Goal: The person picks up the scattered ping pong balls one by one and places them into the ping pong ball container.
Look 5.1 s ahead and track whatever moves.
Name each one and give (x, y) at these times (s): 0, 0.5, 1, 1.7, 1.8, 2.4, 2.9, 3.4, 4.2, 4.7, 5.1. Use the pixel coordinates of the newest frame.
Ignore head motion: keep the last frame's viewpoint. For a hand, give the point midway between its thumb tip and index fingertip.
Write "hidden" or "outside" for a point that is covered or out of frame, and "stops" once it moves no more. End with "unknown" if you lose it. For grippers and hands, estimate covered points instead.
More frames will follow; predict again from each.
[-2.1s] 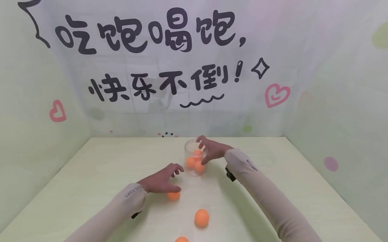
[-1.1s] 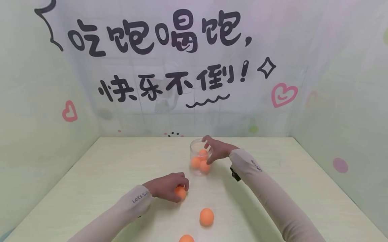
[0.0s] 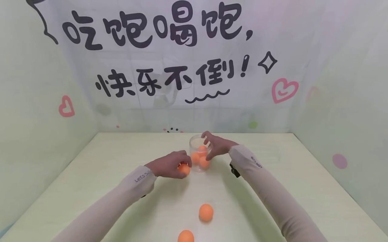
orange ping pong ball: (184, 169) (185, 155) (192, 141) (197, 139) (197, 139) (200, 141) (197, 157) stops
left hand: (182, 171) (184, 156) (191, 143) (195, 140) (196, 141) (199, 144) (199, 143) (199, 143) (202, 154) (205, 178) (208, 197)

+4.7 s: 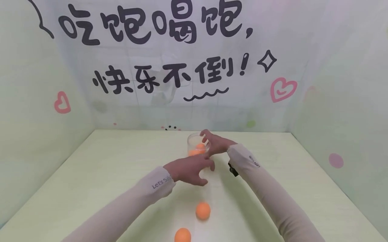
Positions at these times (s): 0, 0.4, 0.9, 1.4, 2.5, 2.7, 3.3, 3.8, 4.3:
orange ping pong ball: (203, 211) (203, 211) (204, 211) (205, 211) (199, 186) (197, 177) (190, 161) (187, 156) (182, 144)
left hand: (203, 176) (206, 196) (204, 208) (199, 212) (197, 188) (196, 180) (188, 162) (184, 157) (180, 145)

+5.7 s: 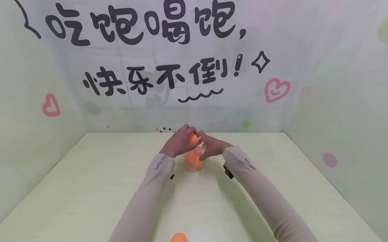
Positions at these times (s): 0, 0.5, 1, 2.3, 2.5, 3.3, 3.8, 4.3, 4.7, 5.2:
orange ping pong ball: (179, 239) (179, 239) (179, 239) (179, 239) (179, 239) (179, 239) (179, 239) (179, 239) outside outside
left hand: (191, 140) (191, 141) (191, 141) (183, 152) (183, 156) (186, 187) (186, 220) outside outside outside

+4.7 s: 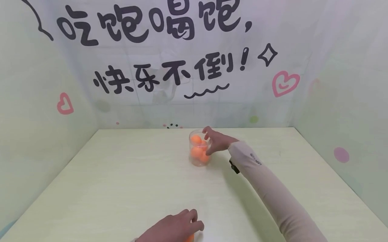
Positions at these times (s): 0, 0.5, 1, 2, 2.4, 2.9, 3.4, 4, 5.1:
orange ping pong ball: (189, 237) (189, 237) (187, 213) (183, 163) (183, 154) (183, 139) (197, 133) (202, 135) (205, 145)
left hand: (193, 241) outside (184, 215) (181, 164) (181, 154) (181, 138) (195, 132) (200, 135) (201, 136)

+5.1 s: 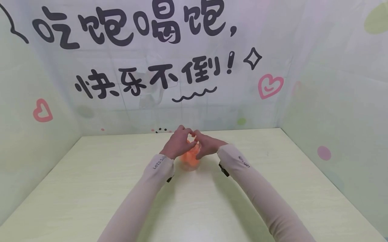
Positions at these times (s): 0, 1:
left hand: (190, 140) (174, 137)

